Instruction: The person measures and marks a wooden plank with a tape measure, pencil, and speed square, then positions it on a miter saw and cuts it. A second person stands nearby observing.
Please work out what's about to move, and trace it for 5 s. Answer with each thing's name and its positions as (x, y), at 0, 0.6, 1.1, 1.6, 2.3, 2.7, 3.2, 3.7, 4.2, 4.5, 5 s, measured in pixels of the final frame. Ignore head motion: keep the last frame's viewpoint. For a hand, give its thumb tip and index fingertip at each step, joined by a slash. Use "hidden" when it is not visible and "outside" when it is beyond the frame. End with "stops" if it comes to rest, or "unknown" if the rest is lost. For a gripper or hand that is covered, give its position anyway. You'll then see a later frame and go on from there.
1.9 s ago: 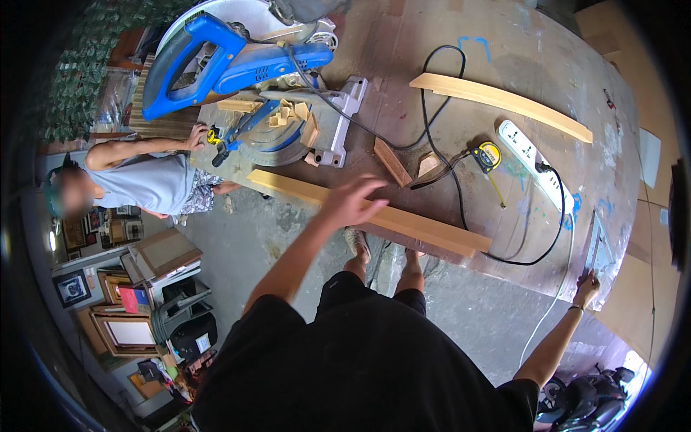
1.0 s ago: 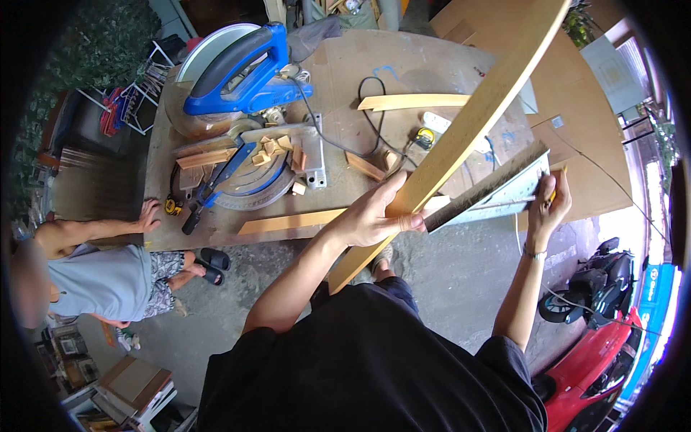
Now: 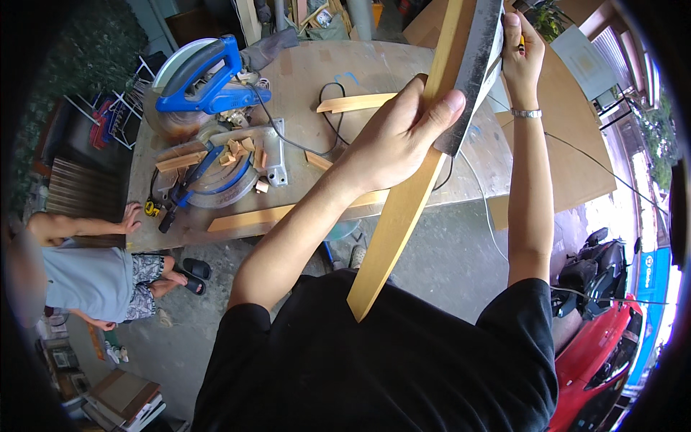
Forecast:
long wooden plank with mitered end: (434, 135) (444, 168) (443, 176) (447, 180) (439, 176) (416, 164) (378, 141) (372, 143) (386, 155) (387, 160) (393, 163)
metal speed square: (480, 65) (496, 75) (498, 80) (502, 86) (497, 84) (474, 67) (428, 43) (423, 43) (436, 50) (438, 55) (443, 60)
yellow pencil: (521, 43) (531, 55) (534, 61) (538, 67) (536, 66) (573, 58) (466, 160) (531, 150) (463, 100) (466, 103) (471, 105)
left hand: (456, 96)/(450, 109) (479, 115)/(476, 124) (482, 116)/(482, 125) (485, 122)/(486, 130) (477, 117)/(479, 129) (429, 93)/(449, 128) (354, 69)/(401, 101) (347, 71)/(399, 109) (351, 75)/(414, 112) (373, 89)/(421, 102) (380, 90)/(426, 111)
right hand: (508, 16)/(501, 25) (518, 24)/(503, 26) (523, 29)/(519, 45) (529, 36)/(524, 54) (525, 34)/(518, 53) (582, 77)/(571, 44) (450, 165)/(446, 138) (530, 137)/(505, 118) (437, 90)/(420, 97) (439, 90)/(422, 102) (446, 92)/(428, 106)

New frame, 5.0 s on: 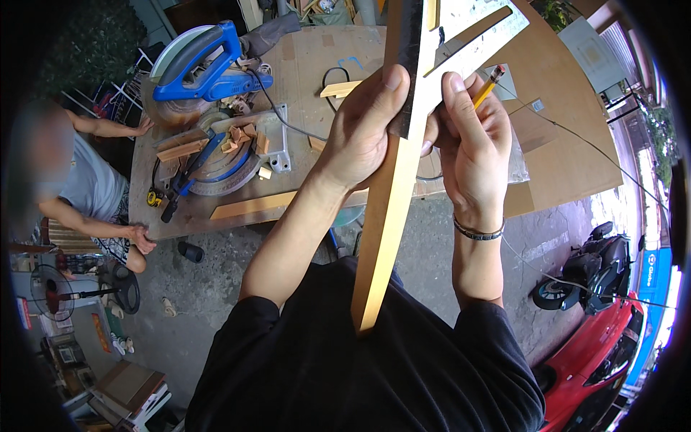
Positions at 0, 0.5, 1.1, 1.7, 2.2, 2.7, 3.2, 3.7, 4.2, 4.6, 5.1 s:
long wooden plank with mitered end: (403, 149) (411, 144) (413, 146) (416, 145) (402, 140) (401, 143) (398, 144) (394, 141) (392, 139) (390, 136) (387, 135)
metal speed square: (456, 41) (459, 42) (462, 45) (466, 37) (449, 29) (450, 33) (447, 33) (447, 39) (444, 39) (438, 40) (437, 41)
yellow pencil: (485, 90) (488, 90) (490, 91) (492, 93) (479, 157) (480, 158) (481, 169) (482, 172) (489, 152) (485, 161) (477, 166)
left hand: (388, 71)/(437, 95) (395, 61)/(440, 103) (391, 61)/(438, 104) (396, 60)/(442, 95) (382, 58)/(427, 95) (378, 55)/(429, 86) (365, 53)/(425, 85) (365, 53)/(424, 82) (355, 51)/(420, 79) (352, 48)/(420, 74) (351, 46)/(419, 77)
right hand: (459, 75)/(439, 90) (465, 78)/(442, 84) (465, 77)/(446, 86) (466, 80)/(447, 89) (484, 164)/(463, 139) (475, 160)/(457, 134) (465, 168)/(453, 138) (453, 171)/(443, 140) (464, 150)/(450, 128) (448, 154)/(447, 126) (440, 152)/(440, 124)

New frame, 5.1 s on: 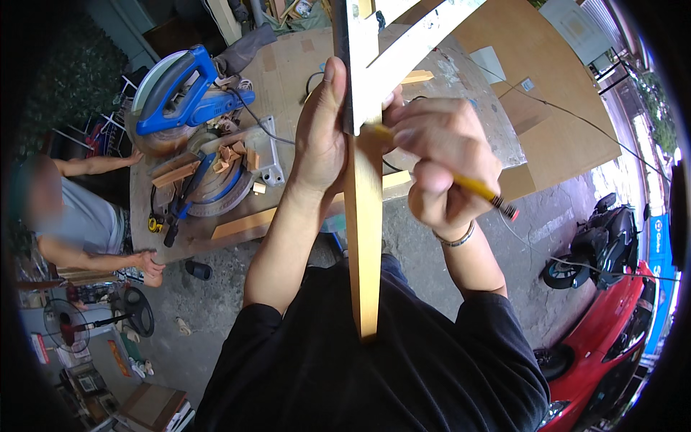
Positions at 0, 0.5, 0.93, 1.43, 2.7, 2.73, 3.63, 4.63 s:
long wooden plank with mitered end: (365, 146) (363, 116) (410, 67) (387, 70) (328, 83) stops
long wooden plank with mitered end: (270, 216) (270, 216) (270, 216) (270, 216) (292, 109) (277, 96) (340, 144) (372, 155)
metal speed square: (402, 41) (403, 15) (463, 79) (481, 186) (412, 158) (411, 155) (390, 38) (418, 45)
yellow pencil: (453, 175) (538, 90) (508, 171) (492, 203) (431, 179) (430, 178) (443, 81) (470, 85)
left hand: (311, 62)/(388, 82) (325, 48)/(378, 86) (371, 79)/(388, 95) (370, 95)/(361, 85) (319, 233)/(317, 210) (322, 226)/(321, 201) (323, 81)/(343, 81) (357, 72)/(375, 75)
right hand: (409, 167)/(411, 134) (525, 69)/(499, 55) (474, 99)/(461, 98) (487, 193)/(479, 197) (423, 168)/(410, 172) (420, 166)/(407, 169) (430, 60)/(398, 64) (457, 63)/(430, 61)

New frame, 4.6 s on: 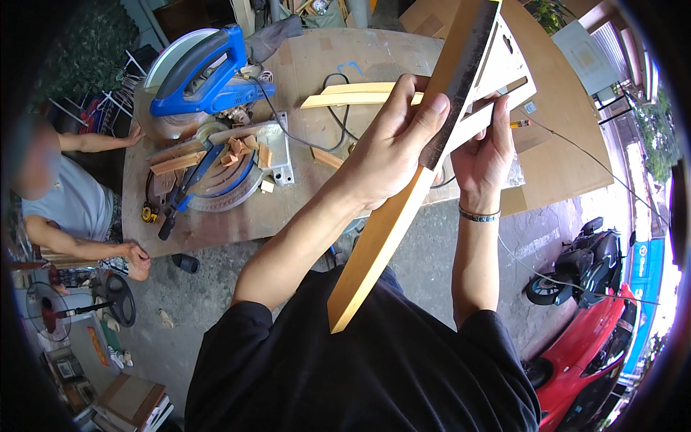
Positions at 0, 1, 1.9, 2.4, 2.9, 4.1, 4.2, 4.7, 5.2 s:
long wooden plank with mitered end: (419, 175) (392, 171) (402, 186) (400, 189) (402, 187) (403, 170) (395, 171) (401, 136) (341, 176)
metal speed square: (486, 81) (466, 76) (487, 103) (494, 106) (501, 106) (488, 90) (471, 86) (445, 153) (408, 163)
yellow pencil: (517, 124) (499, 218) (504, 230) (488, 236) (515, 234) (545, 210) (548, 187) (457, 177) (422, 178)
left hand: (439, 98)/(447, 103) (390, 88)/(421, 90) (404, 101)/(430, 107) (405, 103)/(428, 101) (403, 103)/(431, 99) (411, 106)/(434, 112) (403, 108)/(419, 117) (406, 179)/(388, 150) (343, 246)/(323, 232)
right hand: (508, 102)/(486, 95) (509, 243)/(475, 195) (439, 239)/(444, 193) (436, 240)/(442, 196) (453, 229)/(454, 189) (544, 203)/(515, 180) (537, 172)/(513, 162) (446, 167)/(443, 165) (410, 170)/(408, 175)

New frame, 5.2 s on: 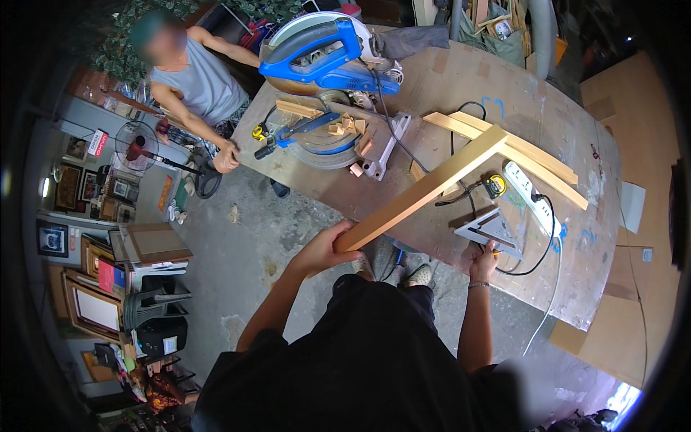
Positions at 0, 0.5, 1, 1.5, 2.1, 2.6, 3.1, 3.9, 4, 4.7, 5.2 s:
long wooden plank with mitered end: (410, 200) (326, 219) (269, 193) (253, 174) (262, 173) (263, 165) (265, 166) (245, 165) (242, 166) (227, 172) (238, 163)
yellow pencil: (496, 254) (465, 231) (428, 205) stops
short mitered wood piece: (299, 110) (299, 110) (299, 110) (299, 110) (299, 110) (299, 110) (299, 110) (299, 110) (299, 110) (299, 139) (357, 126)
pile of small wood offcuts: (349, 126) (349, 126) (349, 126) (350, 127) (364, 140) (370, 153) (395, 172) stops
left hand: (362, 257)/(358, 234) (305, 263)/(299, 251) (272, 241)/(267, 236) (261, 227)/(255, 223) (263, 221)/(258, 216) (264, 218)/(258, 213) (264, 219)/(258, 215) (259, 220)/(253, 218) (258, 222)/(252, 221) (249, 219)/(245, 216) (258, 209)/(253, 207)
right hand: (492, 239)/(488, 242) (441, 240)/(446, 231) (351, 153)/(361, 132) (345, 141)/(356, 132) (367, 150)/(368, 135) (377, 161)/(384, 146) (371, 152)/(368, 133) (395, 160)/(404, 154) (377, 152)/(385, 148) (324, 143)/(328, 137) (378, 144)/(383, 128)

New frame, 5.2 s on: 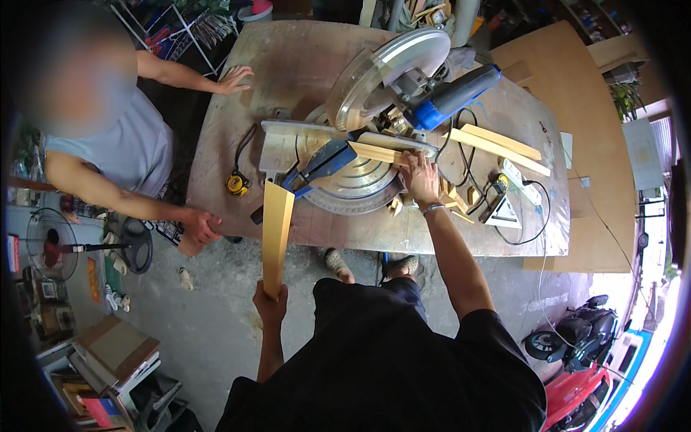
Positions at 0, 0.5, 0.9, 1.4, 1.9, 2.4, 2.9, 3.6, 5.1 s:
long wooden plank with mitered end: (274, 251) (259, 256) (242, 261) (397, 260) (489, 194) (468, 197) stops
blue miter saw: (362, 132) (362, 132) (362, 132) (362, 132) (362, 132) (362, 132) (365, 144) (348, 134) (341, 136)
left hand: (284, 285)/(273, 285) (285, 289)/(275, 288) (282, 281)/(273, 280) (416, 284)/(411, 253) (294, 250)/(293, 267) (248, 173)/(251, 176) (265, 136)/(269, 150) (259, 137)/(263, 150) (258, 137)/(261, 148)
right hand: (406, 168)/(407, 151) (413, 164)/(416, 151) (403, 179)/(408, 177) (402, 285)/(414, 270) (467, 229)/(476, 228) (411, 238)/(407, 237) (279, 205)/(282, 205) (390, 230)/(399, 234) (403, 230)/(400, 240)

